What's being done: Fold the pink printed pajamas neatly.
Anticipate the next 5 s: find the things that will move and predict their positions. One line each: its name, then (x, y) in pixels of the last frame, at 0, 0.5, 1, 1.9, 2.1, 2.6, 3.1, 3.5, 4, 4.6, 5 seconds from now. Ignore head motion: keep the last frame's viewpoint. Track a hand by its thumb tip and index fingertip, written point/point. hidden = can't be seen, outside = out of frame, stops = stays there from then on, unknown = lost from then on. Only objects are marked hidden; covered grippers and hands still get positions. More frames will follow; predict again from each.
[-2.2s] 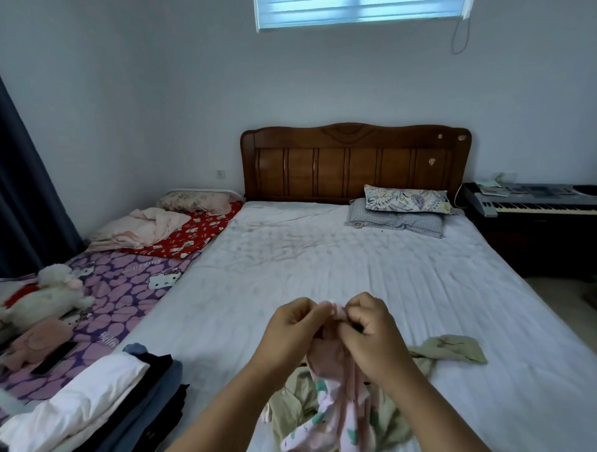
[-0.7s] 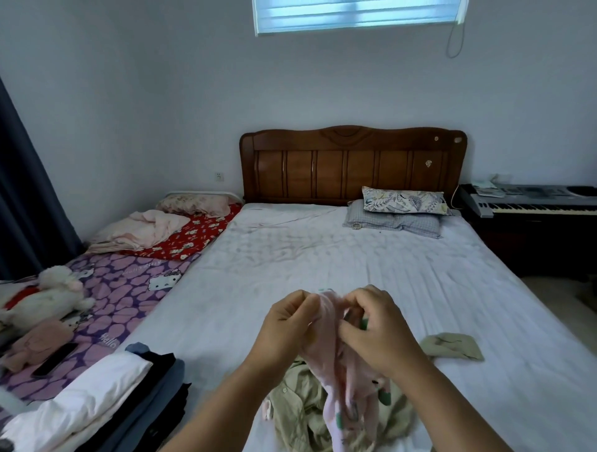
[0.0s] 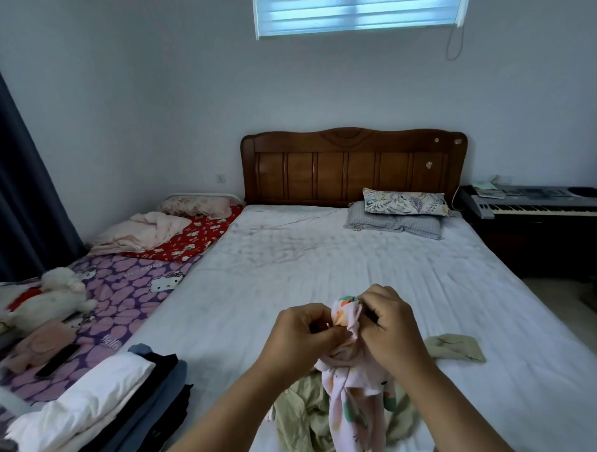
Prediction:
pink fruit-print pajama top: (353, 382) (335, 374) (343, 377) (336, 401) (338, 379) (313, 380) (316, 389) (303, 370) (286, 369) (307, 377) (297, 363)
left hand: (355, 333)/(338, 335) (333, 295)/(324, 307) (324, 307)/(334, 297) (300, 380)/(283, 341) (331, 369)/(329, 368) (315, 363)/(313, 372) (278, 358)/(262, 377) (231, 309)/(248, 300) (229, 286)/(244, 281) (250, 321)/(249, 320) (257, 289)/(261, 296)
right hand: (350, 308)/(357, 319) (322, 322)/(323, 328) (328, 308)/(342, 287) (351, 302)/(341, 282) (338, 303)/(327, 283) (340, 302)/(327, 280) (330, 303)/(324, 288) (339, 325)/(346, 329) (345, 325)/(340, 327) (331, 312)/(357, 319) (351, 332)/(364, 327)

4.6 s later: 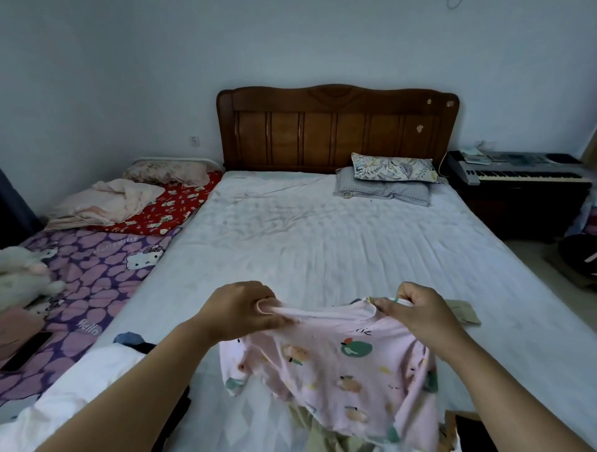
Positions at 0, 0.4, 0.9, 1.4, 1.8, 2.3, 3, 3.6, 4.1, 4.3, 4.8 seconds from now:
pink fruit-print pajama top: (340, 368) (322, 350) (337, 299) (325, 403) outside (325, 450) (317, 444) (321, 446) (319, 446) (315, 444) (324, 444)
left hand: (281, 314)/(271, 310) (275, 272)/(282, 281) (262, 248)/(272, 245) (247, 443)/(257, 433) outside outside/(215, 451) (192, 424)/(188, 425) outside outside outside outside
right hand: (374, 298)/(408, 307) (387, 316)/(405, 311) (430, 277)/(421, 273) outside outside outside outside outside outside outside outside

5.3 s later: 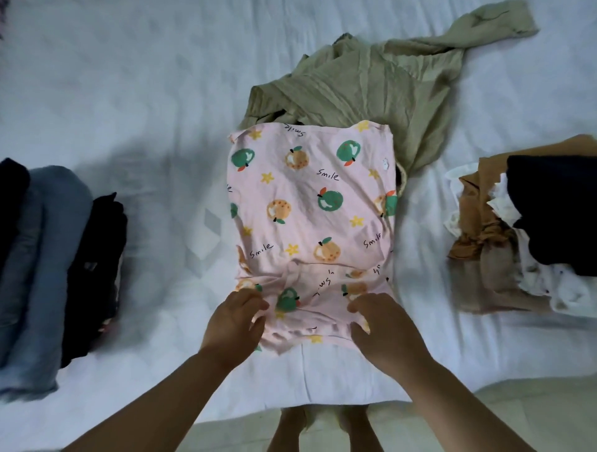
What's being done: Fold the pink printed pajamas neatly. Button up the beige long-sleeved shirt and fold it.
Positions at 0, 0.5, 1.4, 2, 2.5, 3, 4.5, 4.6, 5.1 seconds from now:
pink fruit-print pajama top: (312, 235) (314, 233) (310, 274) (310, 272) (276, 265) (272, 270) outside outside outside
left hand: (263, 316)/(265, 312) (243, 323)/(257, 318) (232, 255)/(234, 258) (304, 303)/(300, 257) (252, 307)/(245, 271) (219, 282)/(208, 269) outside outside (518, 216)/(515, 195)
right hand: (349, 327)/(347, 312) (382, 338)/(367, 317) (367, 251)/(370, 257) (354, 278)/(370, 276) (272, 264)/(280, 242) (282, 278)/(297, 260) outside outside outside

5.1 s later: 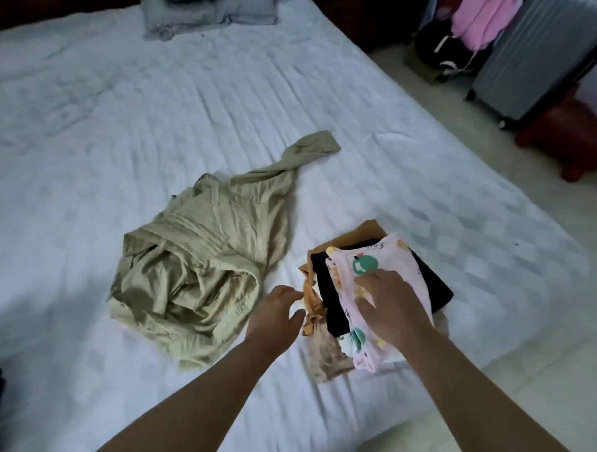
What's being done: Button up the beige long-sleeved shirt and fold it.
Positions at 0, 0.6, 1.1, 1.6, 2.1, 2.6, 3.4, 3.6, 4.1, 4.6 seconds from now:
pink fruit-print pajama top: (378, 294) (359, 290) stops
beige long-sleeved shirt: (205, 256) (207, 256) (185, 269) (114, 291) (37, 358) outside outside outside outside outside
left hand: (301, 306)/(302, 289) (217, 353)/(214, 338) (137, 385)/(148, 387) outside outside unknown
right hand: (357, 291)/(353, 276) (247, 321)/(232, 306) (234, 337)/(240, 322) (153, 360)/(147, 374) outside unknown

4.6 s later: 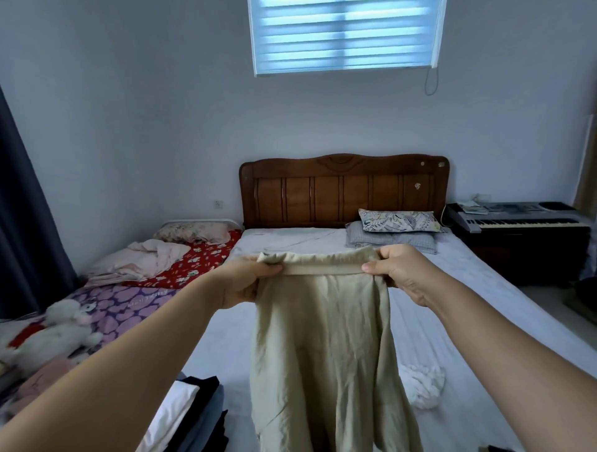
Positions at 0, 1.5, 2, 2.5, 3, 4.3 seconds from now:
beige long-sleeved shirt: (328, 363) (352, 281) (348, 353) (334, 435) (332, 438) (336, 444)
left hand: (285, 269)/(287, 265) (299, 251)/(308, 221) (289, 394)/(294, 385) outside outside outside
right hand: (362, 269)/(362, 269) (397, 232)/(389, 220) (387, 402)/(382, 398) outside outside outside

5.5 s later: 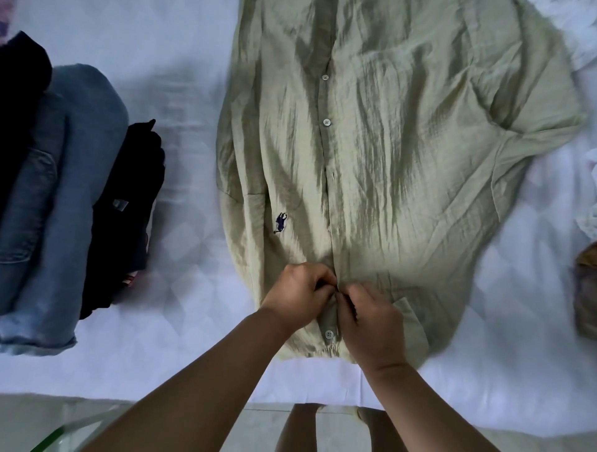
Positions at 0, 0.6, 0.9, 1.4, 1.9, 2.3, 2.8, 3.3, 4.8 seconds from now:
beige long-sleeved shirt: (364, 158) (361, 163) (361, 164) (360, 164) (360, 167) stops
left hand: (328, 285)/(335, 287) (329, 289)/(333, 289) (329, 290)/(333, 289) (330, 289)/(335, 289) (332, 293)/(336, 289) (332, 289)/(335, 286) (331, 288)/(336, 286) (332, 285)/(330, 275) (339, 224)/(336, 226)
right hand: (344, 289)/(346, 301) (345, 289)/(340, 297) (348, 287)/(339, 295) (332, 298)/(336, 293) (346, 293)/(341, 294) (348, 292)/(340, 288) (347, 286)/(339, 283) (347, 286)/(339, 288) (350, 230)/(347, 227)

